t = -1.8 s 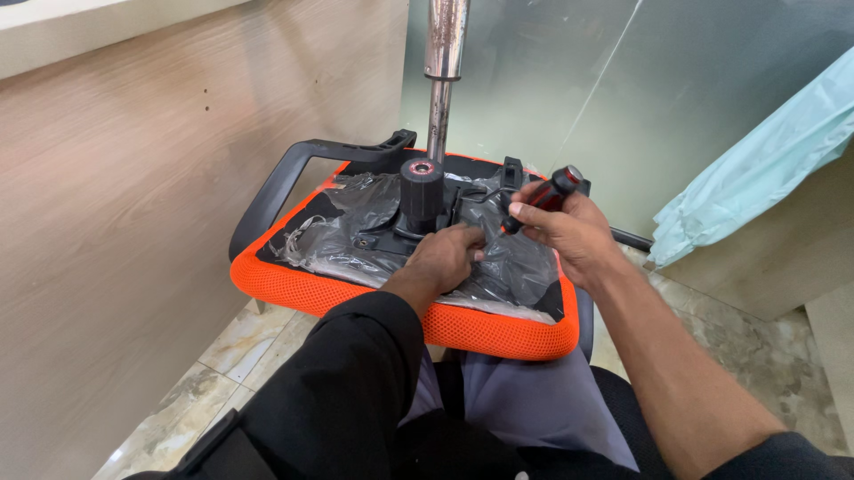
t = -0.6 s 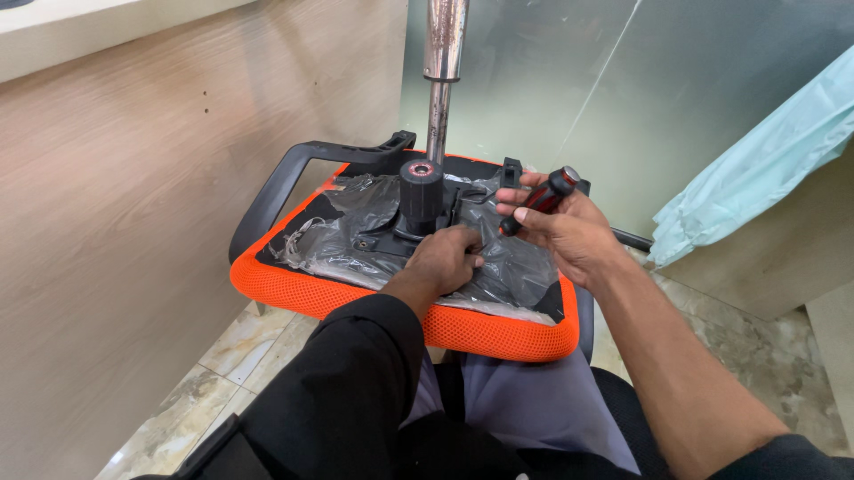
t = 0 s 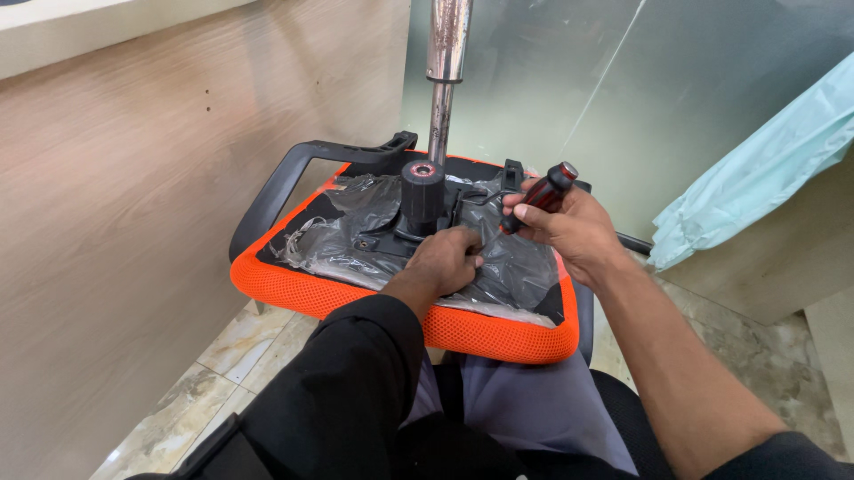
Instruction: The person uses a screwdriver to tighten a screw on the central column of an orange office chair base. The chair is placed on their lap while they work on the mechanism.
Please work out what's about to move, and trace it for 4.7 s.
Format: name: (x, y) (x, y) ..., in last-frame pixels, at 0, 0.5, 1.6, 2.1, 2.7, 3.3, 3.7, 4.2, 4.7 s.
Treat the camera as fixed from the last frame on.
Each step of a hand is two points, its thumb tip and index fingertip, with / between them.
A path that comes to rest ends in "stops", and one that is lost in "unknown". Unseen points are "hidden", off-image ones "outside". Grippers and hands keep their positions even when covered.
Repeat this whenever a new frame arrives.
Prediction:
right hand: (518, 206)/(521, 189) (507, 212)/(509, 199) (521, 204)/(529, 189) (515, 203)/(521, 190) (496, 216)/(508, 211) (495, 220)/(508, 212) (495, 219)/(508, 214) (503, 220)/(515, 213) (497, 217)/(508, 218)

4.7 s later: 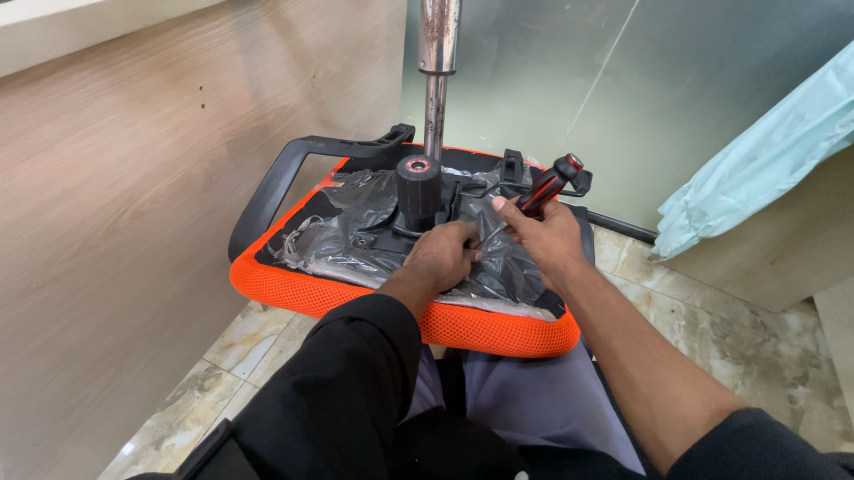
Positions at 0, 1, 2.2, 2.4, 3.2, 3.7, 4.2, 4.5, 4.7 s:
right hand: (497, 207)/(508, 208) (503, 213)/(512, 200) (509, 212)/(512, 189) (507, 210)/(519, 202) (507, 211)/(513, 195) (508, 205)/(513, 183) (508, 196)/(516, 182) (512, 200)/(525, 206) (515, 203)/(518, 199)

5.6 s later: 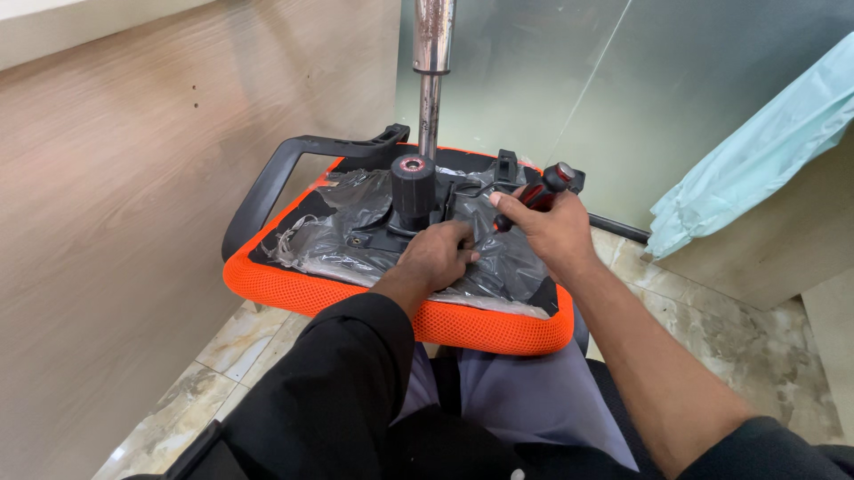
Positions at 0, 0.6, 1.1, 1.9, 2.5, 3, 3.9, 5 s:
right hand: (496, 202)/(510, 205) (500, 198)/(518, 202) (485, 202)/(501, 198) (507, 201)/(511, 180) (511, 202)/(518, 177) (525, 203)/(528, 182) (504, 205)/(515, 215) (506, 206)/(525, 204)

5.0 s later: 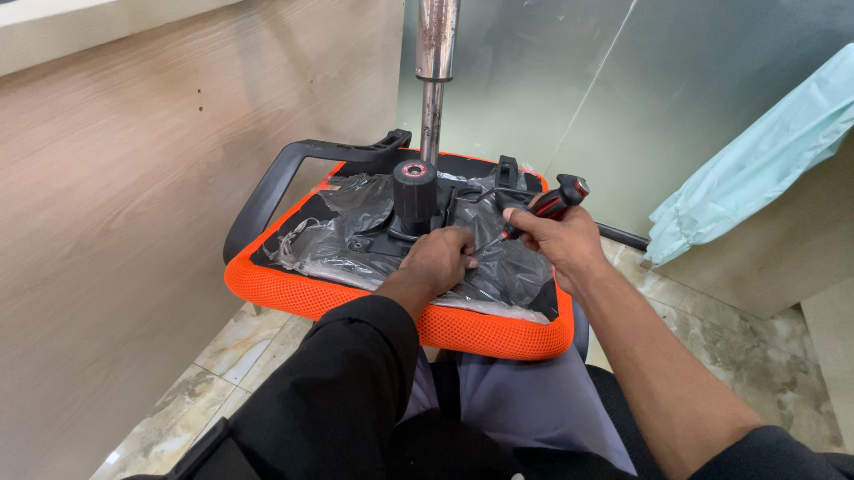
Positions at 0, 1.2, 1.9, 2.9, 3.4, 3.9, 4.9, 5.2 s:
red and black screwdriver: (531, 217) (532, 217) (517, 205) (513, 202) (515, 205) stops
left hand: (477, 261)/(467, 256) (474, 263)/(473, 257) (473, 260)/(472, 249) (471, 263)/(474, 252) (472, 265)/(469, 257) (471, 262)/(469, 254) (480, 265)/(483, 246) (480, 263)/(481, 246)
right hand: (508, 214)/(526, 212) (508, 211)/(524, 204) (512, 221)/(507, 197) (493, 214)/(503, 206) (494, 219)/(509, 215) (494, 216)/(509, 214) (502, 212)/(512, 205) (498, 211)/(509, 204)

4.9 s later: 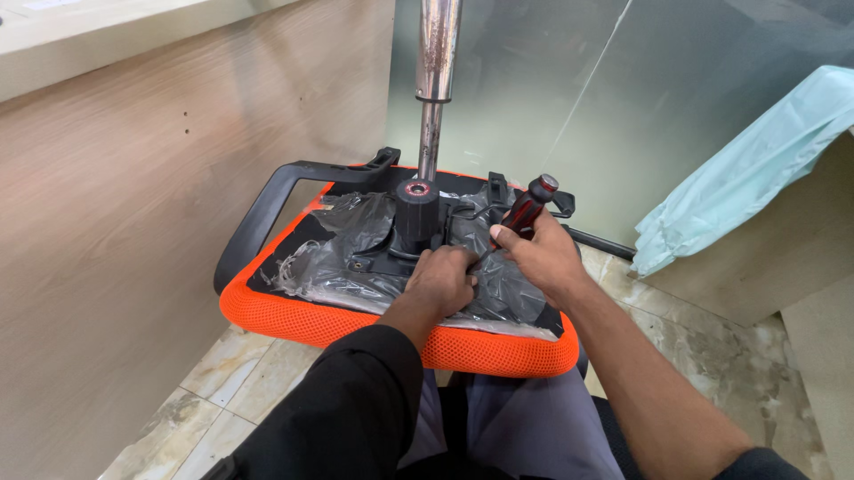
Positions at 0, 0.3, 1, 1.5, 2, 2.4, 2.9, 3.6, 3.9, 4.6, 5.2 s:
right hand: (495, 229)/(504, 221) (490, 228)/(501, 221) (485, 220)/(497, 213) (483, 218)/(494, 201) (490, 212)/(501, 200) (507, 213)/(516, 213) (504, 216)/(521, 215) (510, 224)/(512, 197) (502, 224)/(514, 224) (503, 220)/(515, 212) (500, 227)/(508, 212)

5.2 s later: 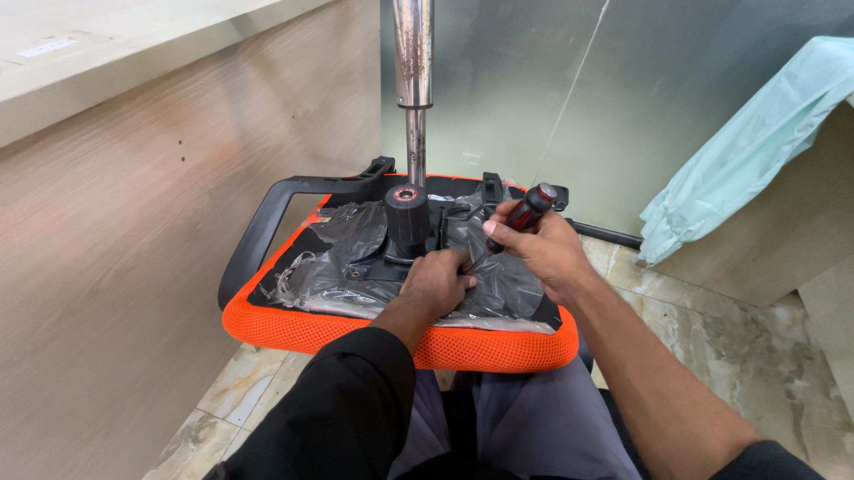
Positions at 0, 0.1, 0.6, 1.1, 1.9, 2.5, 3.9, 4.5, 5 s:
right hand: (491, 227)/(499, 211) (499, 231)/(502, 198) (489, 235)/(500, 210) (503, 226)/(524, 200) (508, 231)/(521, 210) (512, 229)/(517, 218) (515, 227)/(512, 193) (510, 226)/(516, 202) (518, 227)/(516, 195)

